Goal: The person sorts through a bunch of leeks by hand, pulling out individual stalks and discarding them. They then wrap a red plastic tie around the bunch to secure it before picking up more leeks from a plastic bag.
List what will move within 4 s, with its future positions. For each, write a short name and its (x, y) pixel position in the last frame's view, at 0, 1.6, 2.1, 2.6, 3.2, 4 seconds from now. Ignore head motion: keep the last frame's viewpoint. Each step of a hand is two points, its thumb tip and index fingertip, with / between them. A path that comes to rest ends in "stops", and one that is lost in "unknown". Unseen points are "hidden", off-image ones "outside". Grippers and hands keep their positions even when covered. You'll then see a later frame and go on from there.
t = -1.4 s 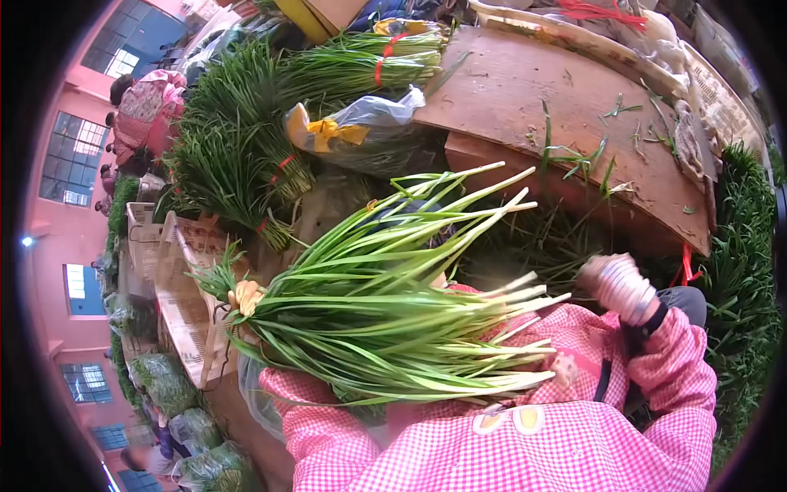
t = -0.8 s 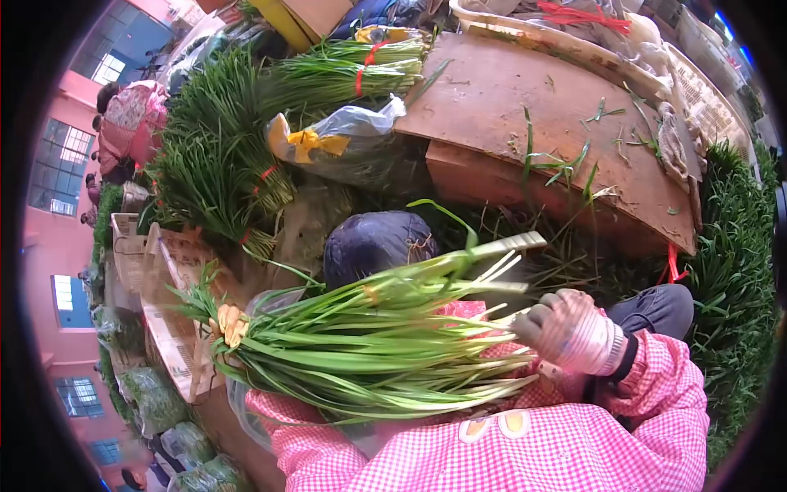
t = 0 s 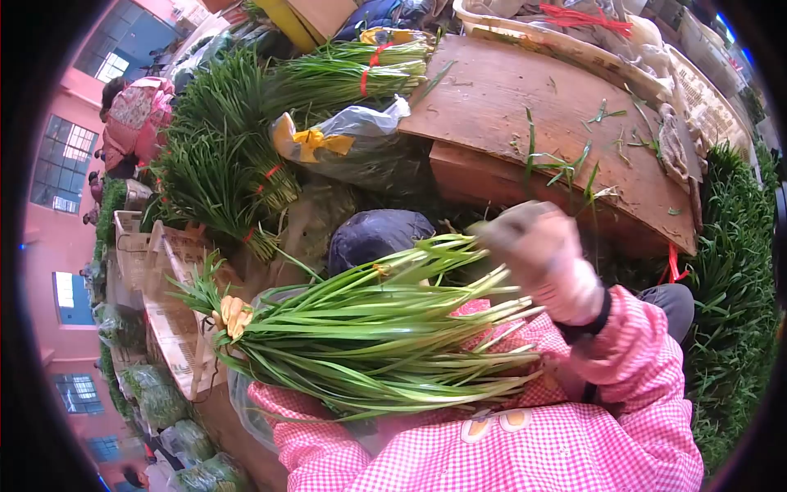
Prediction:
bunch of green leeks: (369, 335) (340, 347) (349, 341) (347, 347) (356, 337) (374, 349)
left hand: (206, 314)/(219, 322) (187, 331)/(198, 332) (189, 331)/(198, 331) (188, 321)/(197, 325) (190, 325)/(201, 329) (188, 319)/(197, 325)
right hand: (501, 242)/(487, 226) (336, 273)/(322, 256) (470, 269)/(467, 253) (352, 276)/(350, 270) (424, 240)/(421, 220) (551, 311)/(546, 308)

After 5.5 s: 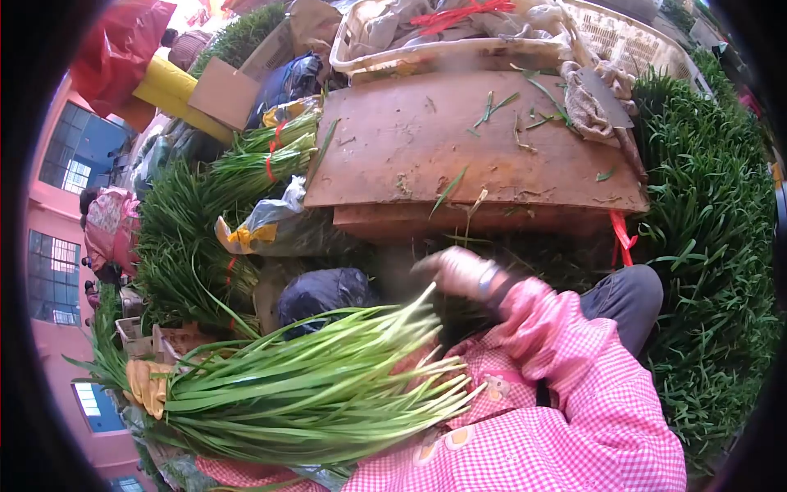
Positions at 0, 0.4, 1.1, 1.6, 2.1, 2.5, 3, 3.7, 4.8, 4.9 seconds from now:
bunch of green leeks: (301, 387) (307, 389) (273, 416) (260, 404) (272, 430) (377, 291) (478, 172) (475, 183) (475, 196) (470, 193)
right hand: (431, 279)/(417, 271) (468, 242)/(478, 243) (362, 333)/(341, 330) (515, 296)/(520, 284) (340, 348)/(342, 358) (582, 273)/(485, 298) (546, 265)/(510, 275) (544, 254)/(505, 259) (537, 247)/(498, 259) (522, 244)/(491, 252)

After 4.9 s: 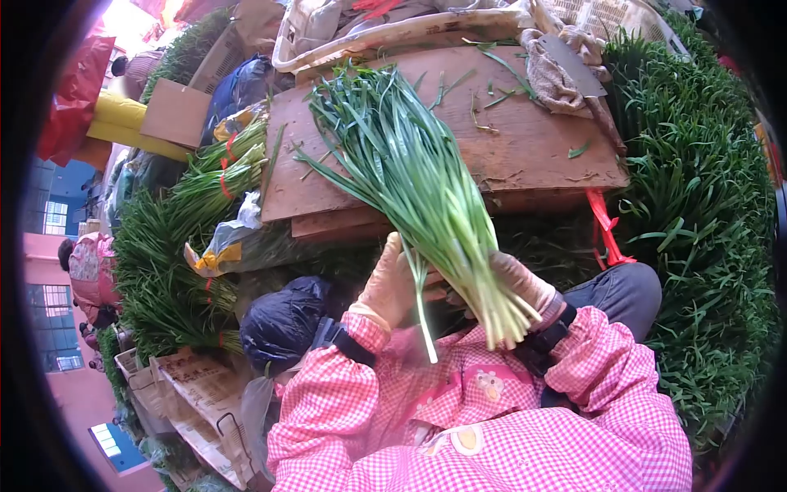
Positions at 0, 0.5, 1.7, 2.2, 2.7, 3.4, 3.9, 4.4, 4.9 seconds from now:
bunch of green leeks: (421, 197) (381, 222) (354, 234) (345, 225) (347, 224) (342, 231) (338, 230) (348, 216) (352, 215)
torn green leek leaf: hidden hidden hidden hidden hidden (420, 325) (466, 370) hidden hidden
left hand: (393, 234)/(437, 249) (365, 267)/(399, 247) (370, 315)/(394, 283) (362, 315)/(399, 281) (359, 314)/(387, 279) (354, 315)/(389, 271) (354, 304)/(397, 267) (367, 307)/(406, 269) (390, 307)/(416, 274)
right hand: (482, 250)/(451, 258) (419, 286)/(423, 251) (401, 269)/(407, 241) (430, 234)/(435, 206) (401, 283)/(400, 276) (468, 347)/(457, 338) (530, 366)/(520, 355) (434, 247)/(439, 240) (433, 337)/(443, 333)

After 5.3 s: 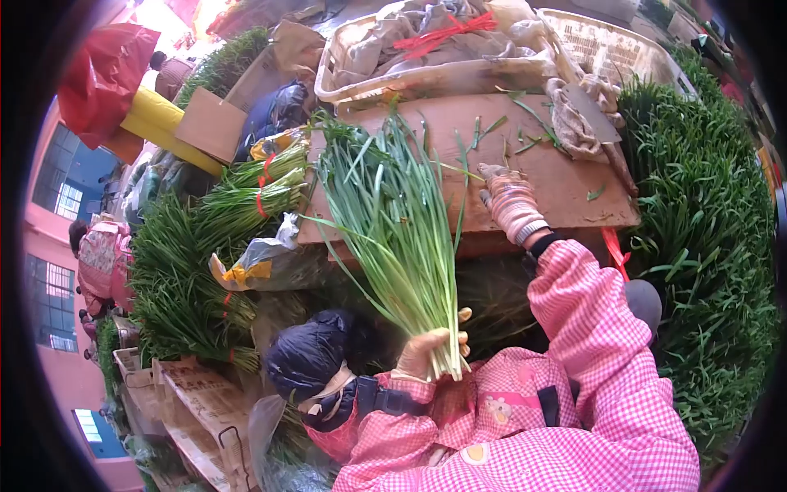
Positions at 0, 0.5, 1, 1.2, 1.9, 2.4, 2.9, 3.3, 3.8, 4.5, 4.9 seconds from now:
bunch of green leeks: (400, 244) (413, 236) (415, 232) (410, 237) stops
thin yellow-tipped leek leaf: (465, 172) (513, 267) hidden hidden hidden hidden hidden hidden hidden hidden hidden
left hand: (443, 333)/(464, 313) (435, 319)/(462, 296) (442, 316)/(455, 298) (436, 314)/(464, 303) (447, 317)/(456, 301) (458, 314)/(454, 291) (423, 298)/(452, 292) (424, 298)/(457, 293) (427, 314)/(451, 295) (431, 315)/(451, 301) (414, 310)/(434, 294)
right hand: (485, 189)/(486, 173) (565, 308)/(564, 303) (413, 303)/(418, 283) (416, 296)/(420, 290) (424, 306)/(427, 297) (413, 298)/(430, 283) (424, 299)/(431, 294) (530, 324)/(534, 294) (462, 300)/(458, 275) (436, 273)/(436, 268) (429, 264)/(431, 261)

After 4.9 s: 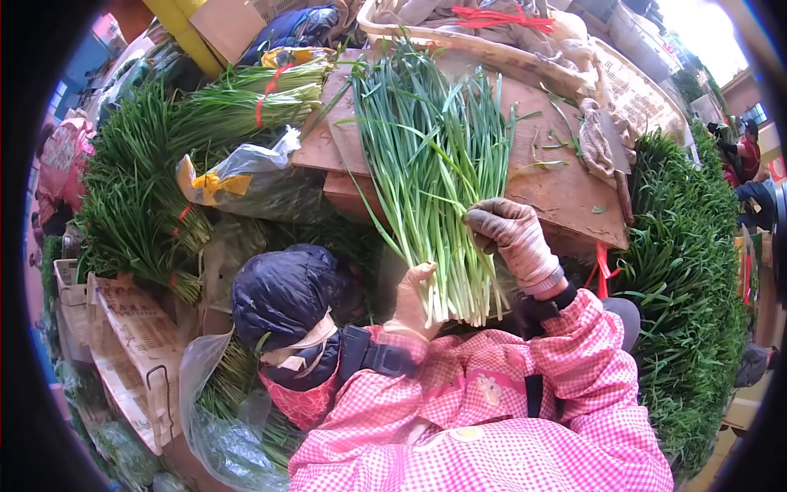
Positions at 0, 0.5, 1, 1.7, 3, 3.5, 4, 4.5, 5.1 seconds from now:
bunch of green leeks: (439, 184) (439, 185) (435, 185) (436, 184) (434, 184) (440, 191) (445, 187) (444, 182) (474, 182)
left hand: (429, 264)/(450, 252) (431, 265)/(454, 251) (444, 261)/(459, 258) (445, 270)/(454, 265) (420, 272)/(443, 257) (442, 265)/(459, 257) (434, 274)/(452, 269) (462, 279)/(460, 263) (471, 276)/(464, 255)
right hand: (473, 216)/(471, 215) (503, 214)/(500, 212) (458, 215)/(460, 202) (482, 333)/(477, 309) (484, 157)/(475, 160) (523, 279)/(523, 274) (473, 277)/(471, 257) (466, 259)/(463, 245) (499, 250)/(496, 239)

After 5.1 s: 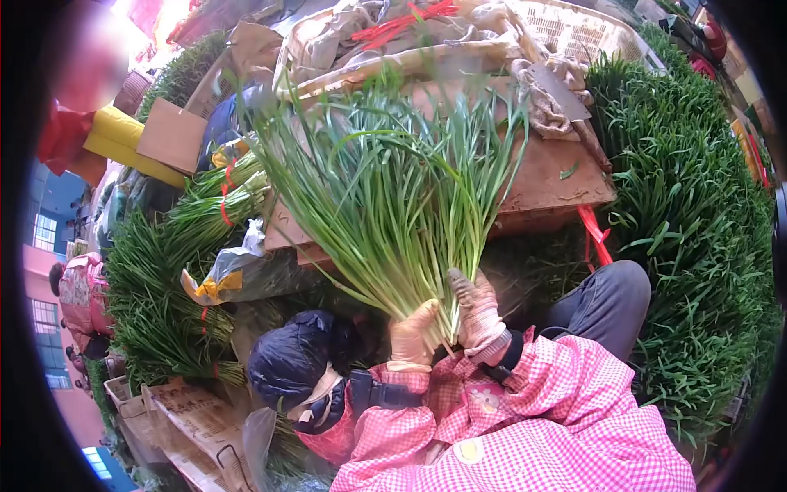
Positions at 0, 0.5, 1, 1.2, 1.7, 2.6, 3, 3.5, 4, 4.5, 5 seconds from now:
bunch of green leeks: (406, 215) (410, 216) (404, 211) (400, 211) (389, 219) (390, 221) (385, 219) (386, 217) stops
left hand: (435, 304)/(425, 284) (431, 301)/(435, 289) (414, 304)/(433, 287) (415, 302)/(444, 277) (427, 310)/(455, 288) (420, 306)/(452, 290) (423, 307)/(452, 295) (423, 307)/(450, 292) (423, 311)/(449, 285) (427, 306)/(450, 295) (424, 311)/(450, 292)
right hand: (451, 271)/(449, 259) (457, 269)/(453, 265) (444, 269)/(438, 266) (472, 252)/(486, 232) (408, 215)/(407, 193) (445, 223)/(431, 198) (402, 178)/(392, 163) (452, 103)/(443, 74) (469, 209)/(468, 205) (443, 162)/(441, 161) (462, 122)/(460, 120)

